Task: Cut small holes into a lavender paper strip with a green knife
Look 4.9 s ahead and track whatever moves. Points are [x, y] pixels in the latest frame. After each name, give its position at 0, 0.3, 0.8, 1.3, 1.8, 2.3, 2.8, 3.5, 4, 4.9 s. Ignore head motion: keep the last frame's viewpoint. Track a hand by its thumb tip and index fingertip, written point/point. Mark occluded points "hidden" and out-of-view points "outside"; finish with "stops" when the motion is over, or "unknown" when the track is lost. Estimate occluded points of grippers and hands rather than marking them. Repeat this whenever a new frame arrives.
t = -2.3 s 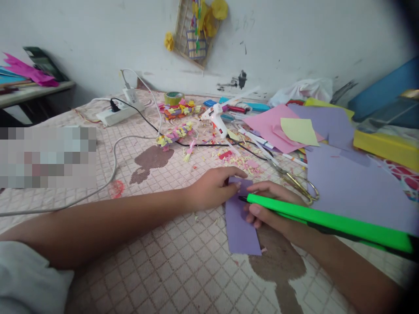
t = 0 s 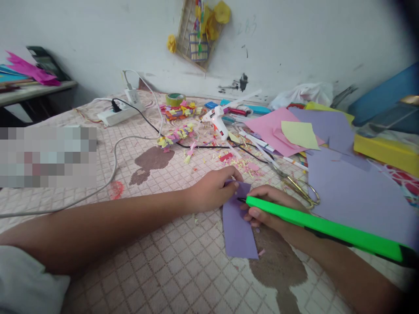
green utility knife: [329, 229] [330, 228] [331, 230] [329, 230] [331, 230] [329, 234] [328, 234] [324, 235] [321, 232] [313, 215]
right hand: [247, 209]/[247, 202] [248, 208]/[247, 201] [248, 212]/[247, 203] [247, 211]/[246, 200] [250, 211]/[250, 200] [247, 215]/[245, 202] [246, 213]/[245, 203] [246, 215]/[243, 203] [243, 211]/[241, 202] [241, 206]/[240, 196]

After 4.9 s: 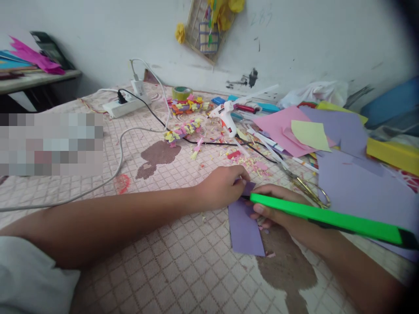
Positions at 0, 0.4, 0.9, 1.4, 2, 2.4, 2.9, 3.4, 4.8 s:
lavender paper strip: [244, 222] [247, 224] [250, 230] [252, 232] [252, 232] [252, 232] [251, 233] [258, 233] [259, 228]
green utility knife: [331, 219] [336, 226] [333, 220] [329, 217] [333, 223] [334, 224] [330, 224] [338, 223] [331, 231]
left hand: [243, 182]/[249, 185] [238, 186]/[242, 186] [239, 197]/[253, 196] [235, 208]/[252, 198] [234, 210]/[252, 197] [235, 211]/[253, 197] [234, 210]/[252, 197] [239, 210]/[243, 198] [246, 218]/[234, 199]
right hand: [251, 206]/[249, 195] [257, 206]/[255, 200] [251, 208]/[249, 206] [250, 209]/[246, 203] [251, 211]/[247, 206] [253, 213]/[250, 208] [254, 213]/[252, 210] [253, 210]/[251, 210] [259, 213]/[258, 219]

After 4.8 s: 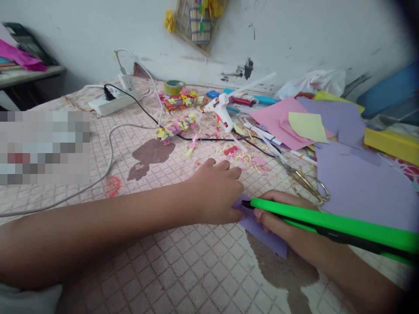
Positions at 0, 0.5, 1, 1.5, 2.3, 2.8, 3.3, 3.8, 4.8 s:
lavender paper strip: [258, 227] [253, 218] [251, 213] [249, 212] [249, 204] [249, 199] [249, 201] [248, 201] [243, 199]
green utility knife: [333, 227] [338, 225] [345, 222] [342, 229] [336, 241] [351, 237] [328, 202] [337, 207] [349, 220]
left hand: [245, 217]/[232, 196] [245, 228]/[229, 213] [236, 240]/[234, 223] [233, 242]/[230, 225] [237, 253]/[233, 229] [248, 250]/[247, 230] [240, 246]/[249, 233] [243, 256]/[247, 233] [275, 300]/[255, 220]

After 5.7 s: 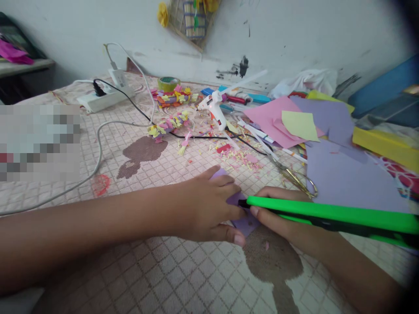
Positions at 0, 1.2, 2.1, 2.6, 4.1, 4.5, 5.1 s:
lavender paper strip: [237, 201] [241, 204] [247, 212] [235, 196] [250, 214] [257, 219] [266, 205]
green utility knife: [331, 216] [330, 220] [346, 197] hidden [353, 247] [355, 247] [339, 266]
left hand: [244, 248]/[241, 220] [267, 299]/[235, 224] [232, 224]/[232, 210] [240, 193]/[242, 191] [265, 206]/[262, 203] [260, 202]/[261, 202] [261, 199]/[255, 204]
right hand: [251, 207]/[252, 213] [251, 211]/[254, 219] [263, 187]/[269, 198] unknown

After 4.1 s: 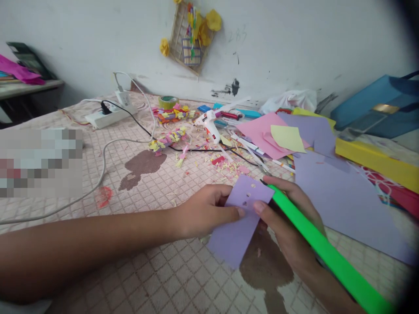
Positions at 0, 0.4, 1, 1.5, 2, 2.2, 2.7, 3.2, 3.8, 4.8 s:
lavender paper strip: [240, 222] [247, 226] [253, 212] [263, 229] [267, 220] [262, 221] [263, 211] [253, 204] [240, 199] [237, 212]
green utility knife: [324, 248] [326, 248] [308, 262] [339, 261] [365, 254] [363, 258] [353, 245] [353, 233] [349, 220] [334, 210]
left hand: [252, 213]/[250, 211] [248, 210]/[250, 210] [249, 207]/[244, 212] [257, 216]/[251, 225] [252, 214]/[248, 228] [241, 194]/[232, 206] [256, 225]/[247, 232] [247, 210]/[242, 203] [230, 191]/[244, 193] [230, 228]/[232, 216]
right hand: [260, 201]/[264, 180] [257, 203]/[261, 179] [250, 230]/[258, 201] [269, 219]/[271, 198] [279, 210]/[280, 195] [279, 207]/[278, 190] [276, 197]/[282, 184] [293, 200]/[292, 182] [299, 194]/[282, 174] [258, 201]/[256, 196]

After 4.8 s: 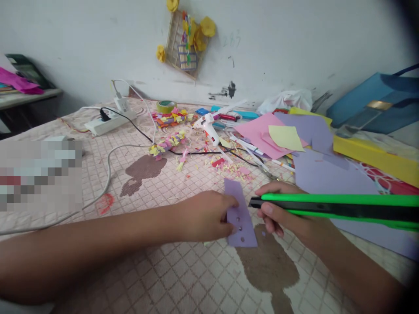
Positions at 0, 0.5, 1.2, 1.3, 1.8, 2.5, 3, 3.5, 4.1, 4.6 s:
green utility knife: [335, 208] [321, 215] [316, 213] [316, 214] [316, 212] [317, 213] [315, 223] [313, 239] [308, 236] [286, 258]
left hand: [234, 230]/[234, 218] [244, 238]/[232, 199] [246, 238]/[231, 200] [246, 238]/[231, 200] [245, 236]/[229, 201] [245, 236]/[230, 200] [245, 237]/[229, 201] [245, 237]/[230, 200] [246, 238]/[229, 200] [242, 235]/[228, 204]
right hand: [260, 202]/[257, 196] [243, 205]/[244, 202] [242, 205]/[242, 203] [243, 205]/[242, 203] [242, 206]/[243, 204] [243, 206]/[243, 203] [240, 208]/[247, 212] [240, 215]/[249, 216] [243, 215]/[250, 215] [239, 221]/[245, 214]

